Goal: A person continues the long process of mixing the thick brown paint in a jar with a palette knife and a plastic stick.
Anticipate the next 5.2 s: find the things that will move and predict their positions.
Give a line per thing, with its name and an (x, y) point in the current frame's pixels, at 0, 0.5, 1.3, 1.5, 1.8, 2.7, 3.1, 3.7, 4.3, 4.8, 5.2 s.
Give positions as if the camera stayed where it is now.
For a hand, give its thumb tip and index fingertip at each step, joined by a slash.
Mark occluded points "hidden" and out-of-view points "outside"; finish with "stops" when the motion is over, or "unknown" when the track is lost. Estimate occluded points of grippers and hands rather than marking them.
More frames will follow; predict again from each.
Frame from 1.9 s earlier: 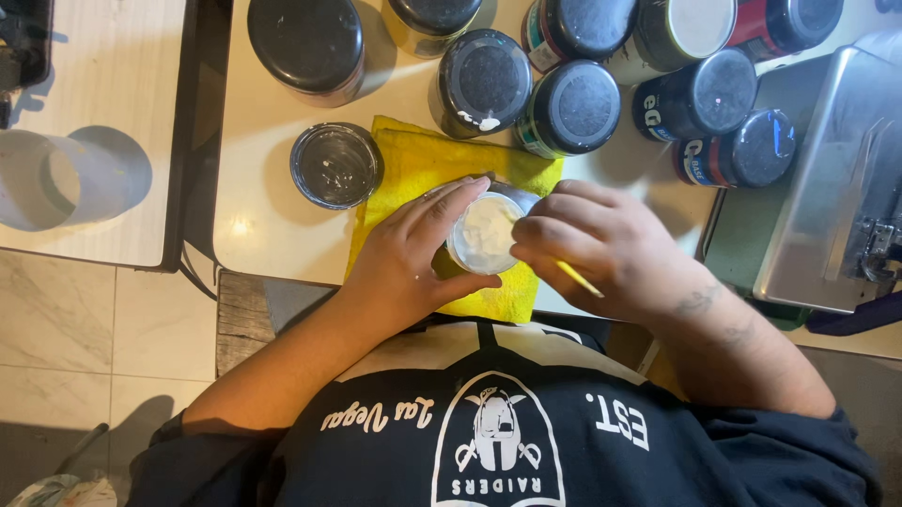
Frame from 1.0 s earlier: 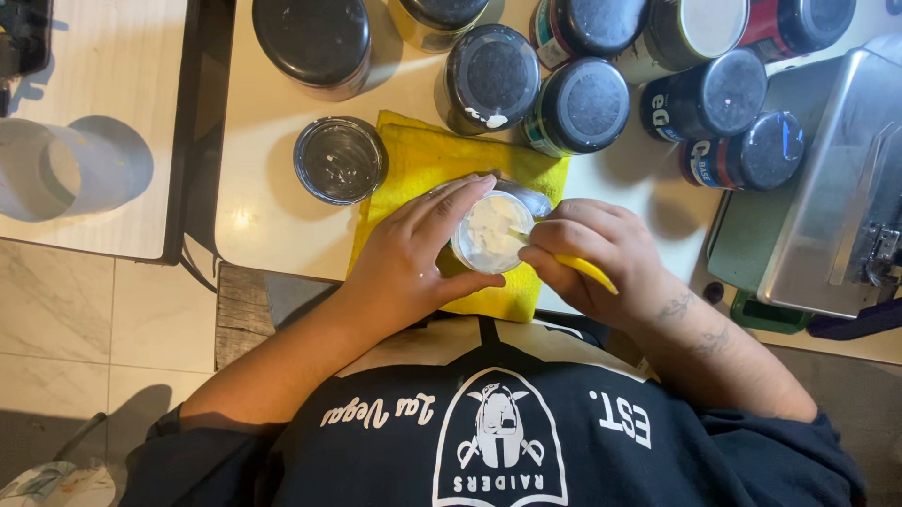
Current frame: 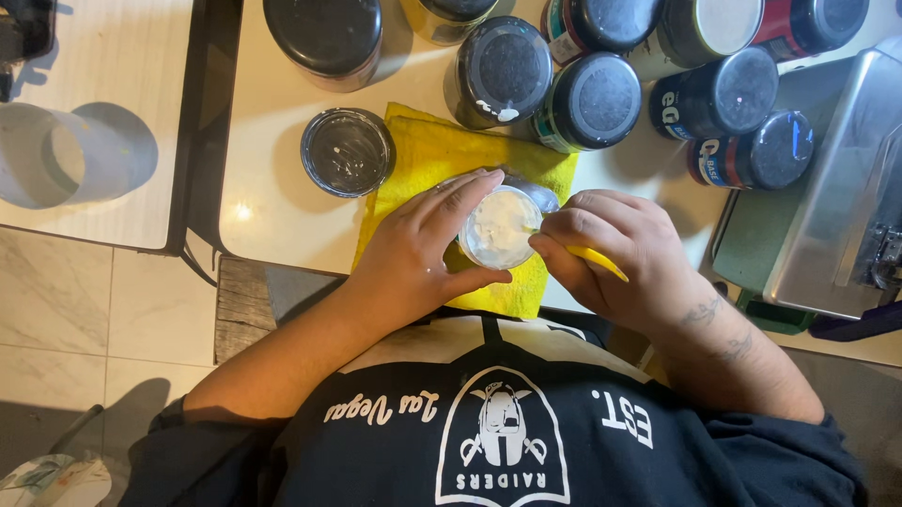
yellow plastic stirring stick: (575, 249) (593, 233) (567, 247) (583, 256) (578, 253) (515, 279) (469, 202) (584, 239) stops
left hand: (513, 276)/(496, 176) (509, 279)/(495, 176) (511, 279)/(496, 177) (511, 277)/(497, 177) (512, 276)/(496, 179) (510, 275)/(495, 179) (508, 278)/(483, 228) (513, 276)/(497, 177) stops
right hand: (532, 241)/(557, 238) (553, 235)/(565, 224) (527, 244)/(550, 238) (549, 258)/(549, 243) (543, 261)/(542, 237) (511, 252)/(521, 262) (485, 213)/(481, 213) (548, 241)/(553, 227) (535, 237)/(539, 229) (544, 238)/(547, 226) (537, 230)/(542, 225)

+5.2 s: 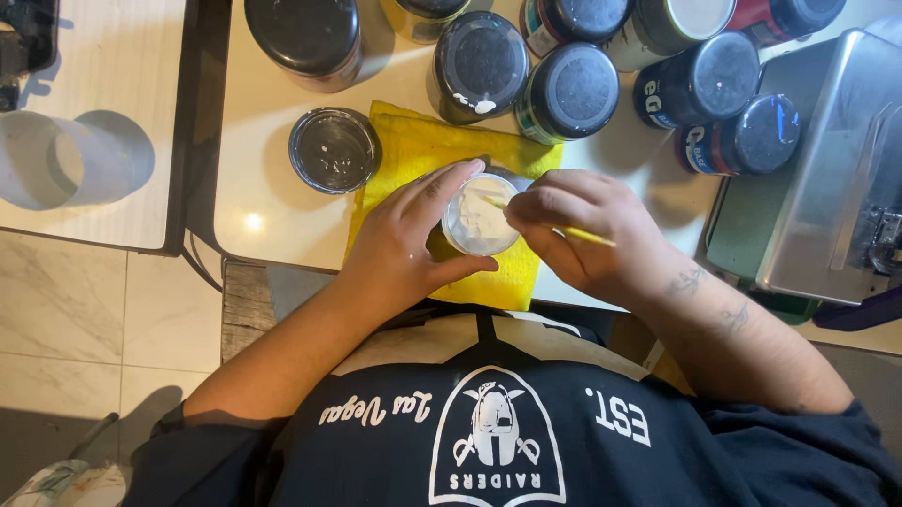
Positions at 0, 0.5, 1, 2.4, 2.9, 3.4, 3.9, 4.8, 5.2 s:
yellow plastic stirring stick: (557, 227) (565, 235) (564, 259) (557, 256) (549, 268) (549, 258) (556, 254) (550, 243) (550, 252)
right hand: (513, 220)/(518, 215) (531, 226)/(520, 223) (532, 242)/(518, 243) (527, 238)/(513, 239) (517, 250)/(505, 249) (519, 248)/(508, 247) (525, 244)/(512, 244) (526, 236)/(512, 235) (519, 246)/(508, 242)

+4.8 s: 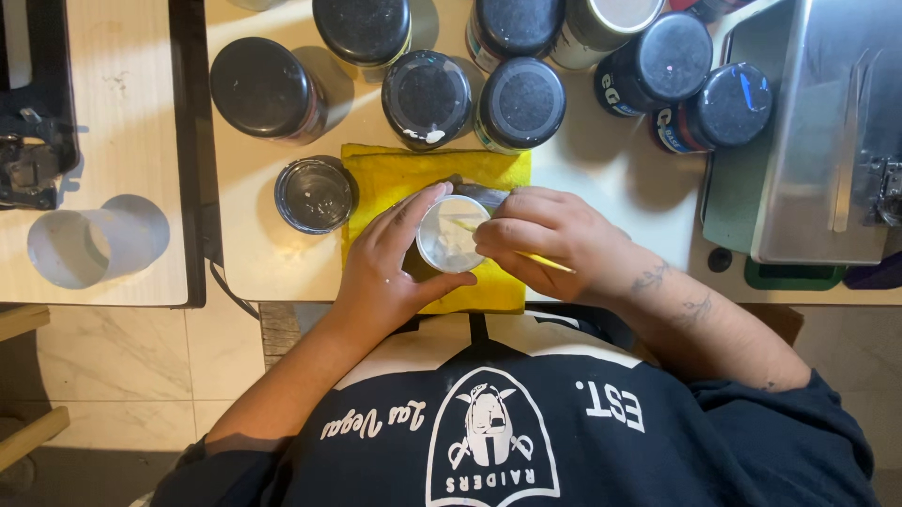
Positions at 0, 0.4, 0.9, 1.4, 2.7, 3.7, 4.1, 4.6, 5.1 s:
yellow plastic stirring stick: (516, 251) (516, 260) (540, 250) (518, 255) (518, 257) (524, 243) (519, 245) stops
right hand: (491, 247)/(479, 248) (485, 259)/(476, 255) (508, 244)/(499, 247) (490, 244)/(485, 247) (487, 243)/(484, 245) (490, 228)/(489, 234) (482, 232)/(480, 237) stops

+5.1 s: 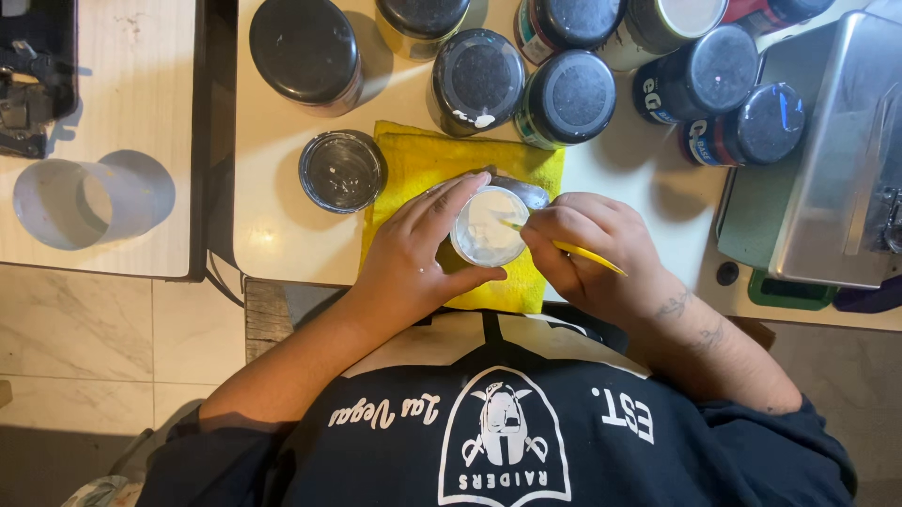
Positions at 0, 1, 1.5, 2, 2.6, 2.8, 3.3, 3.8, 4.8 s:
yellow plastic stirring stick: (564, 245) (575, 218) (547, 252) (562, 219) (559, 223) (544, 237) (565, 236) (555, 205) (587, 234)
right hand: (530, 225)/(526, 234) (552, 207)/(537, 213) (513, 241)/(504, 243) (530, 212)/(526, 213) (522, 217)/(517, 213) (511, 230)/(502, 231) (529, 232)/(525, 233) (525, 198)/(521, 212) (554, 227)/(549, 231)

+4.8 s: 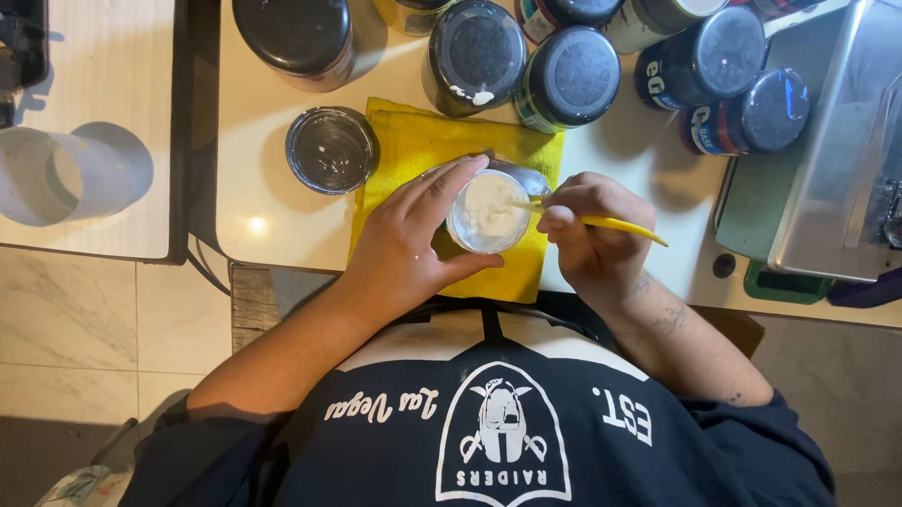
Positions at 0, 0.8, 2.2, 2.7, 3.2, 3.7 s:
yellow plastic stirring stick: (586, 220) (565, 203) (514, 211) (544, 224) (533, 175) (564, 190)
left hand: (505, 262)/(481, 161) (504, 260)/(482, 162) (504, 260)/(473, 162) (507, 259)/(477, 157) (508, 270)/(459, 155) (112, 213)/outside
right hand: (553, 211)/(547, 217) (511, 209)/(531, 194) (478, 222)/(491, 222) (505, 224)/(502, 233) (504, 169)/(507, 180) (560, 218)/(537, 163)

